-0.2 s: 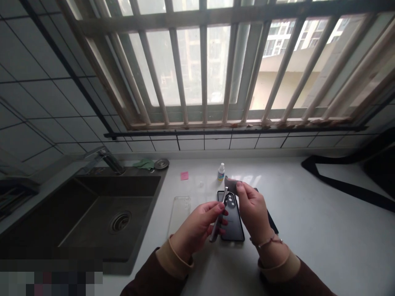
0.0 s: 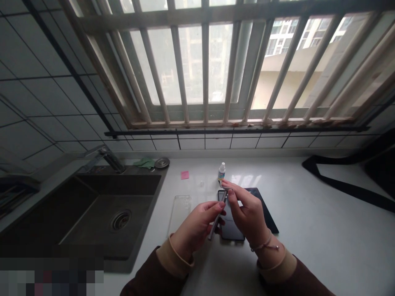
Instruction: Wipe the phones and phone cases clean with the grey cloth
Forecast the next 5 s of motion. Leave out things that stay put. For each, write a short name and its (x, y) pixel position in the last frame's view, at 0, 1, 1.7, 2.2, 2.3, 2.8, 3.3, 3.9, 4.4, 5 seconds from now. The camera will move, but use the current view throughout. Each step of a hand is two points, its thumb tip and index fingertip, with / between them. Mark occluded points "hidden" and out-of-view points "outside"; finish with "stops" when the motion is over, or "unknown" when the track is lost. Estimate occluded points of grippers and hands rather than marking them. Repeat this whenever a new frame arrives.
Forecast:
pink smartphone: (218, 215) (216, 214) (213, 215) (205, 201) (204, 199) (201, 194) (201, 195) (192, 190) stops
grey cloth: (225, 187) (237, 185) (210, 208) (204, 209) (204, 209) (204, 210) (207, 205) (216, 205) (224, 192) (217, 200)
left hand: (224, 203)/(228, 210) (217, 197)/(225, 206) (208, 191)/(222, 196) (203, 188)/(212, 194) (201, 187)/(212, 193) (196, 185)/(206, 190) (194, 185)/(212, 192) (182, 183)/(201, 183) (181, 183)/(197, 182) (191, 184)/(184, 185)
right hand: (231, 194)/(222, 184) (243, 184)/(235, 180) (216, 216)/(205, 212) (211, 233)/(197, 231) (212, 233)/(198, 230) (216, 229)/(202, 220) (216, 223)/(206, 211) (225, 207)/(216, 195) (226, 185)/(225, 185) (221, 191)/(217, 194)

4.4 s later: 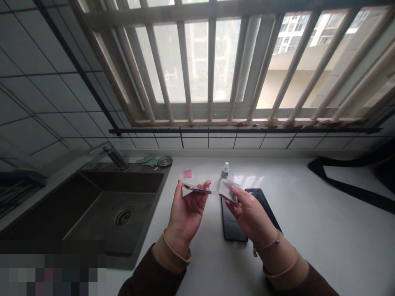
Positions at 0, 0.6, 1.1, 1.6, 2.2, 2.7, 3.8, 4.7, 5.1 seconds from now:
pink smartphone: (196, 188) (195, 187) (203, 192) (203, 193) (207, 193) (204, 193) (204, 198) (207, 198) (199, 192)
grey cloth: (228, 192) (221, 200) (214, 212) (215, 206) (219, 202) (230, 193) (201, 222) (211, 200) (205, 219)
left hand: (184, 181)/(201, 181) (195, 183)/(188, 183) (209, 188)/(201, 187) (206, 186)/(200, 188) (199, 185)/(203, 181) (196, 184)/(207, 181) (199, 186)/(216, 190) (201, 187)/(213, 185) (191, 185)/(205, 182)
right hand: (231, 185)/(229, 185) (226, 191)/(220, 193) (219, 209)/(212, 211) (218, 207)/(212, 207) (221, 195)/(214, 193) (234, 187)/(227, 186) (211, 236)/(196, 229) (221, 208)/(208, 198) (217, 227)/(203, 222)

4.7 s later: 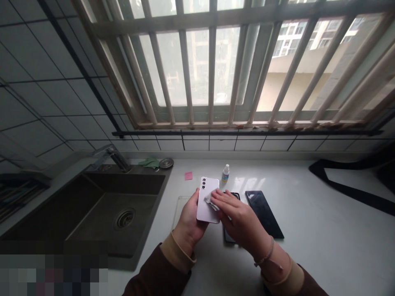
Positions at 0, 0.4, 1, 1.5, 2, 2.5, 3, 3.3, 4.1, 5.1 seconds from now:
pink smartphone: (208, 200) (200, 194) (210, 201) (207, 198) (203, 195) (211, 206) (210, 210) (210, 211) (211, 209) (211, 207)
grey cloth: (212, 201) (205, 220) (236, 189) (219, 203) (215, 217) (226, 202) (233, 196) (233, 197) stops
left hand: (202, 188)/(214, 186) (192, 186)/(206, 184) (202, 186)/(220, 189) (197, 186)/(209, 187) (194, 185)/(209, 185) (214, 193)/(204, 184) (215, 207)/(199, 190) (216, 208)/(201, 193) (214, 208)/(204, 201) (215, 208)/(204, 200)
right hand: (221, 209)/(209, 199) (217, 228)/(203, 222) (242, 188)/(235, 191) (223, 208)/(212, 202) (220, 219)/(209, 218) (231, 193)/(222, 193) (239, 190)/(231, 190) (238, 191)/(232, 197) (236, 192)/(231, 199) (234, 192)/(231, 200)

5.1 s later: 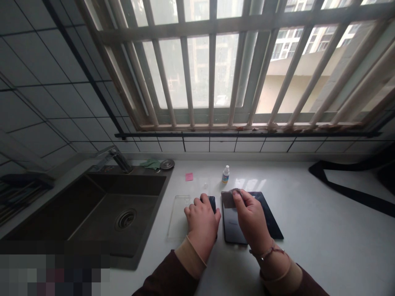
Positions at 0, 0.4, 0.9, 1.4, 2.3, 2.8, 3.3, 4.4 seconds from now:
pink smartphone: (211, 208) (211, 208) (205, 201) stops
grey cloth: (230, 199) (230, 199) (234, 197) (233, 198) (233, 194) (244, 186) (218, 193) (222, 193)
black-rimmed translucent phone case: (233, 220) (233, 220) (233, 220) (234, 219) (219, 201) (223, 209) (227, 219) (224, 215)
left hand: (215, 209)/(204, 201) (215, 209)/(202, 197) (225, 208)/(215, 203) (221, 215)/(221, 216) (210, 196)/(211, 192) (223, 202)/(222, 206) (223, 208)/(225, 189) (214, 194)/(228, 191)
right hand: (234, 192)/(230, 201) (234, 193)/(230, 200) (240, 192)/(234, 198) (239, 192)/(232, 196) (237, 187)/(232, 187) (244, 187)/(245, 178) (226, 202)/(214, 190) (224, 202)/(214, 195)

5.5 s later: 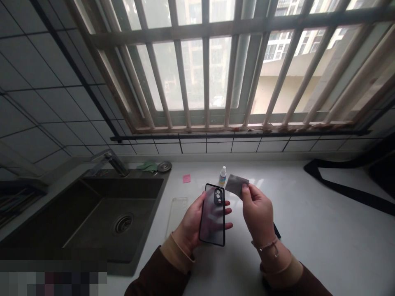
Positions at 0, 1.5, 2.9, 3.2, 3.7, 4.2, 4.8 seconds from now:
grey cloth: (236, 186) (206, 210) (223, 200) (222, 201) (210, 205) (199, 233) (210, 209)
black-rimmed translucent phone case: (213, 215) (209, 214) (208, 219) (209, 219) (211, 221) (210, 220) (205, 210)
left hand: (206, 192)/(223, 195) (207, 192)/(219, 199) (209, 195)/(222, 199) (210, 195)/(224, 198) (212, 197)/(223, 203) (209, 196)/(223, 208) (201, 190)/(214, 195)
right hand: (243, 186)/(237, 186) (210, 222)/(199, 218) (228, 194)/(224, 200) (223, 196)/(219, 197) (214, 211)/(206, 210) (207, 237)/(198, 246) (218, 212)/(208, 212)

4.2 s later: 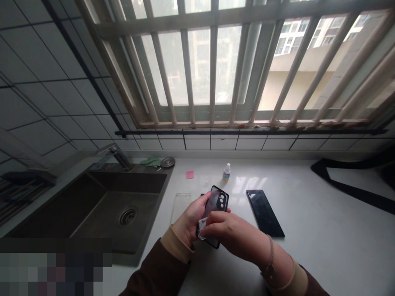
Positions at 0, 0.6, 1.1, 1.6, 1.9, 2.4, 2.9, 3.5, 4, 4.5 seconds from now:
grey cloth: (202, 228) (213, 205) (215, 205) (207, 211) (218, 205) (214, 197) (223, 199) (233, 191) (212, 214) (208, 225)
black-rimmed translucent phone case: (214, 216) (208, 206) (213, 211) (212, 211) (208, 204) (217, 210) (210, 202) (210, 203) (212, 200) (209, 202)
left hand: (213, 192)/(227, 205) (205, 186)/(217, 191) (211, 189)/(221, 194) (210, 190)/(223, 198) (202, 185)/(215, 188) (210, 189)/(224, 192) (201, 184)/(216, 185) (201, 184)/(216, 184) (203, 185)/(213, 178) (201, 183)/(207, 176)
right hand: (211, 232)/(201, 240) (222, 208)/(211, 208) (219, 205)/(213, 207) (212, 218)/(203, 220) (222, 200)/(218, 201) (219, 205)/(211, 204) (230, 196)/(226, 196) (234, 187)/(229, 185) (216, 212)/(207, 209) (214, 223)/(204, 228)

